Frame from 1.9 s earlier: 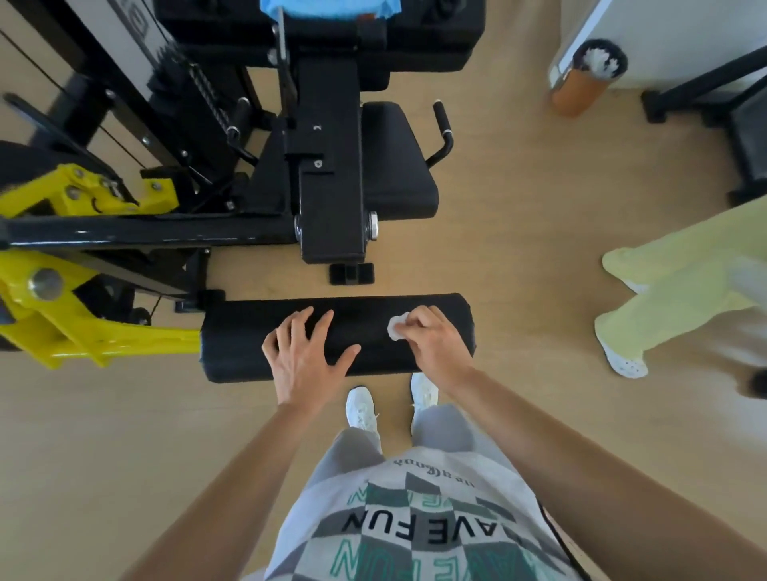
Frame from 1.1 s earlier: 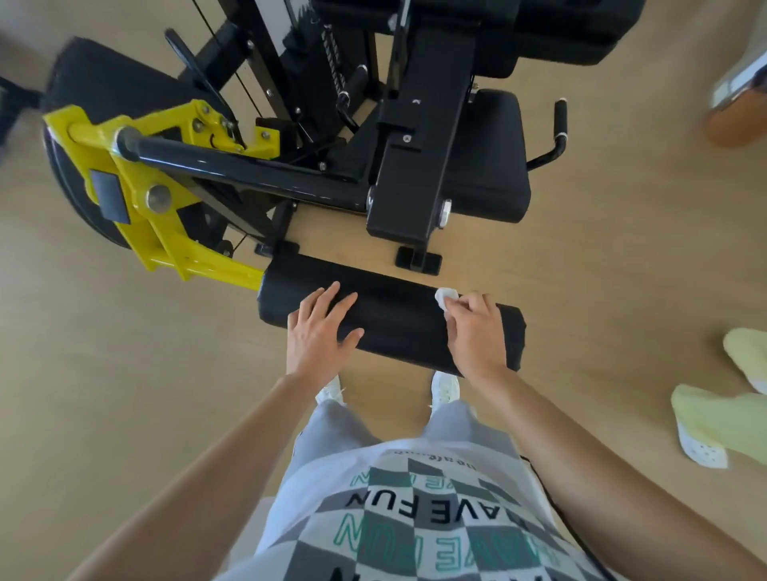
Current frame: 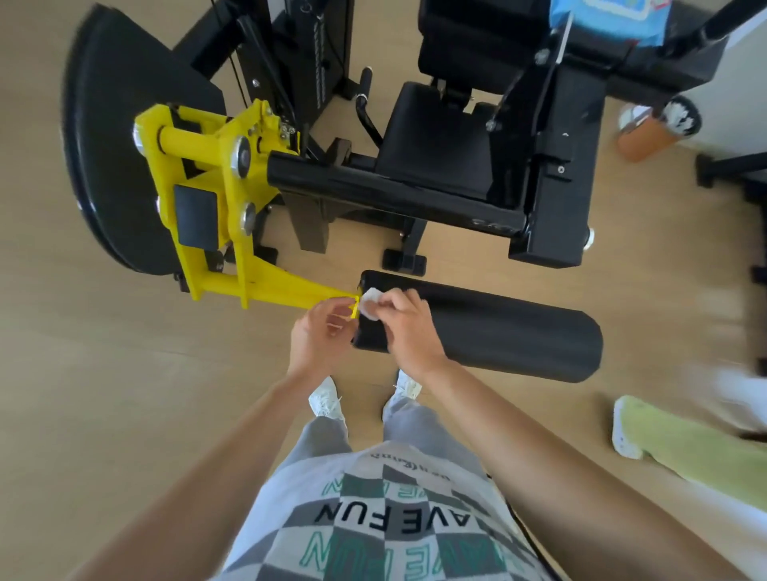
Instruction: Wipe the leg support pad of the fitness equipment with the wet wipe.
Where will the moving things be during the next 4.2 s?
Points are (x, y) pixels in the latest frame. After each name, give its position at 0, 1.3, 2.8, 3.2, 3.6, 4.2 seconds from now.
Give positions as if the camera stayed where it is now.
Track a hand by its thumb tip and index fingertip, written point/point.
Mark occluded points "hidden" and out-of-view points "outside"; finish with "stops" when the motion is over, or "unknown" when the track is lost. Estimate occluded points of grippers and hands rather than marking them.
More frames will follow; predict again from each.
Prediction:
white wet wipe: (370, 303) (357, 303) (356, 305) (363, 288) (356, 305) (355, 317)
left hand: (353, 323)/(355, 303) (354, 308)/(353, 308) (352, 309)/(353, 312) (360, 290)/(359, 292) (352, 304)/(351, 306) (349, 319)/(350, 322)
right hand: (394, 323)/(366, 305) (389, 336)/(388, 284) (399, 343)/(402, 277) (394, 344)/(404, 286) (394, 331)/(406, 272) (397, 329)/(409, 272)

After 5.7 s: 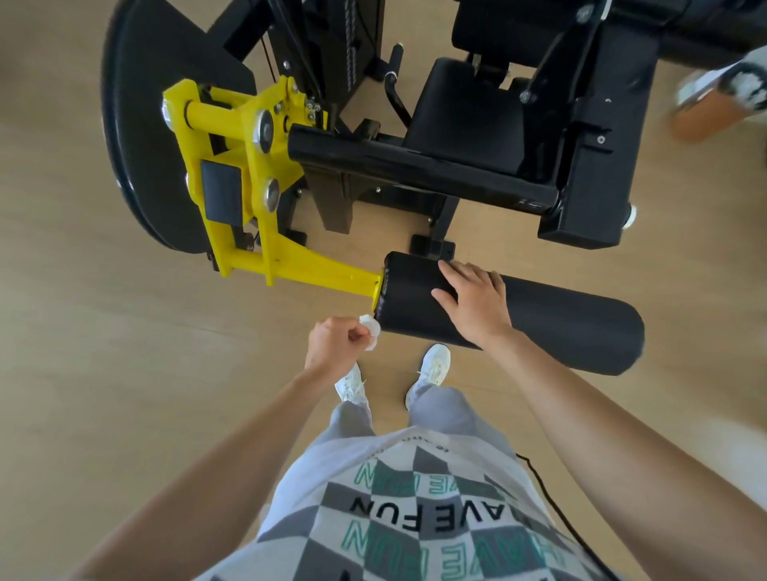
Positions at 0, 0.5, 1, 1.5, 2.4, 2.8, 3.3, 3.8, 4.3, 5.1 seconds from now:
white wet wipe: (370, 329) (378, 281) (393, 309) (429, 278) (486, 288) (483, 288) (415, 271) (558, 310) (590, 314) (561, 314)
left hand: (365, 337)/(365, 339) (382, 295)/(379, 299) (392, 313)/(393, 315) (389, 305)/(386, 289) (391, 284)/(385, 273) (393, 263)/(385, 256) (395, 297)/(384, 266) (424, 340)/(423, 297) (452, 333)/(430, 279) (456, 315)/(423, 260)
right hand: (437, 286)/(443, 259) (435, 311)/(445, 272) (395, 336)/(392, 306) (441, 288)/(429, 286) (481, 318)/(475, 307) (482, 315)/(474, 306) (420, 300)/(409, 288) (559, 331)/(556, 317) (591, 339)/(589, 320) (553, 349)/(556, 324)

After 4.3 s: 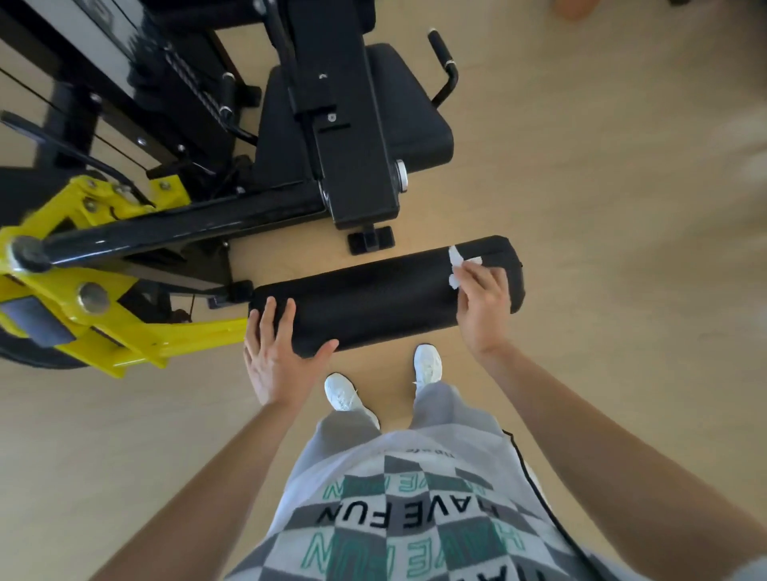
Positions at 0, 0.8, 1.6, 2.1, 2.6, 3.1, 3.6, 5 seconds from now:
white wet wipe: (460, 265) (430, 278) (289, 298) (434, 271) (408, 270) (469, 265) (291, 300) (459, 272)
left hand: (332, 342)/(288, 302) (325, 326)/(274, 288) (293, 359)/(251, 323) (288, 342)/(246, 315) (288, 334)/(246, 308) (295, 339)/(248, 310) (291, 348)/(248, 315) (275, 321)/(246, 306)
right hand: (472, 288)/(461, 271) (434, 315)/(430, 289) (302, 351)/(296, 310) (417, 324)/(434, 283) (403, 319)/(411, 284) (456, 315)/(466, 279) (314, 355)/(296, 309) (460, 289)/(459, 282)

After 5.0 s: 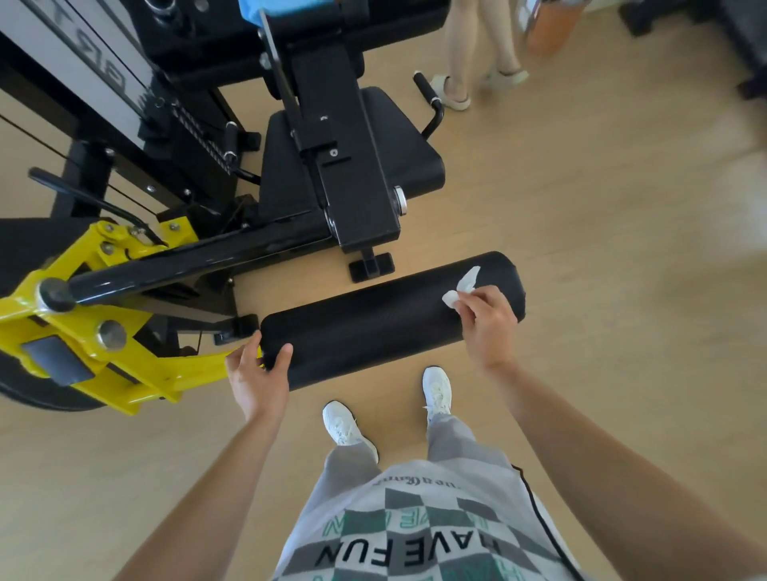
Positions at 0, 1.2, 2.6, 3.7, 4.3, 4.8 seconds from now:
white wet wipe: (461, 287) (366, 319) (471, 291) (486, 284) (470, 277) (448, 286)
left hand: (286, 346)/(257, 333) (297, 372)/(260, 347) (300, 347)/(270, 325) (294, 334)/(284, 322) (294, 330)/(283, 317) (291, 336)/(263, 330)
right hand: (463, 303)/(462, 297) (376, 338)/(367, 327) (462, 307)/(468, 300) (481, 303)/(488, 289) (468, 301)/(469, 288) (448, 314)/(445, 306)

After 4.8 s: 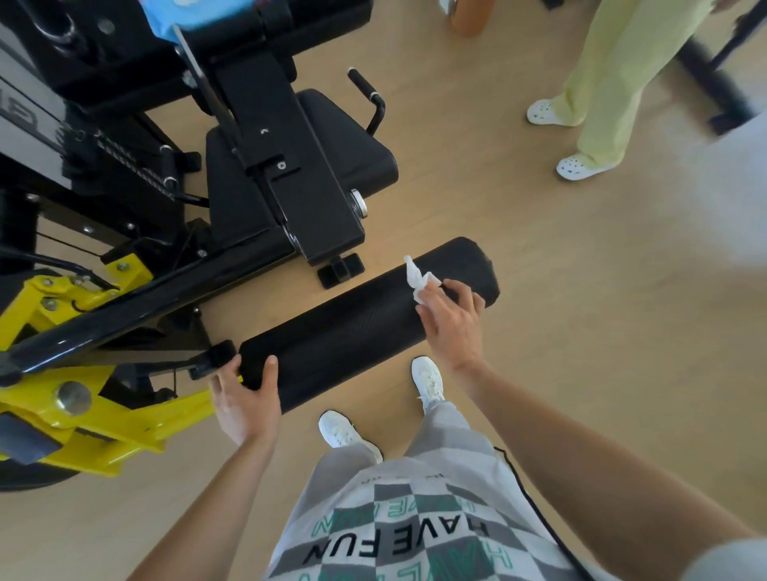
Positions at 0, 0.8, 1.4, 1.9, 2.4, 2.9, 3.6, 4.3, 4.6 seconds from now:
white wet wipe: (421, 280) (317, 347) (467, 283) (470, 258) (498, 278) (498, 279) (494, 270) (493, 277) (505, 292)
left hand: (271, 361)/(240, 360) (268, 403)/(240, 376) (385, 366)/(376, 325) (446, 309)/(408, 263) (462, 286)/(447, 247) (460, 279)/(439, 240) (471, 273)/(458, 242) (475, 294)/(459, 269) (465, 271)/(446, 250)
right hand: (425, 307)/(420, 300) (339, 374)/(321, 360) (469, 300)/(467, 285) (485, 273)/(477, 268) (504, 283)/(511, 297) (505, 288)/(517, 299) (502, 277)/(502, 282) (496, 277)/(494, 277) (509, 287)/(506, 288)

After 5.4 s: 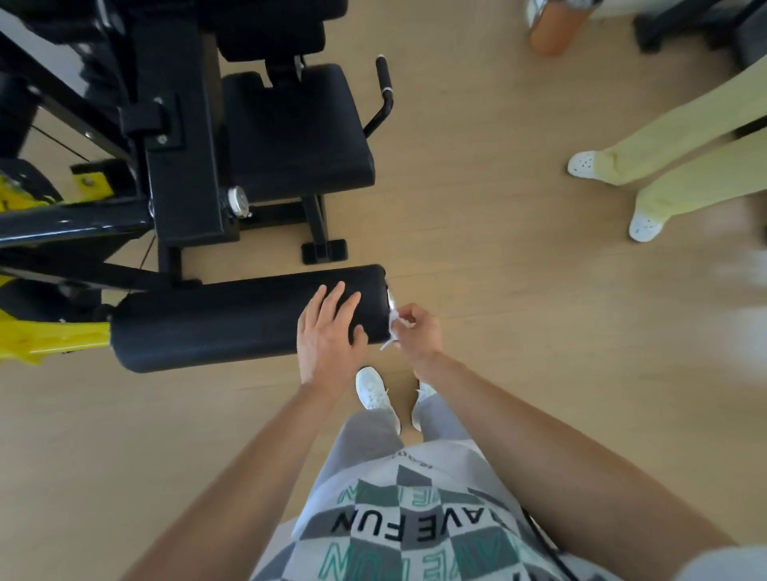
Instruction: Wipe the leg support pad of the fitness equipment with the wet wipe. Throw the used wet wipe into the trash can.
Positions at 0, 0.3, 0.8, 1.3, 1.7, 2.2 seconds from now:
white wet wipe: (394, 326) (397, 335) (478, 277) (550, 138) (578, 7) outside
left hand: (352, 330)/(351, 296) (363, 342)/(358, 304) (444, 272)/(446, 245) (541, 135)/(538, 135) outside outside
right hand: (399, 325)/(394, 321) (403, 330)/(401, 327) (483, 277)/(487, 275) (559, 145)/(564, 134) (580, 17)/outside outside

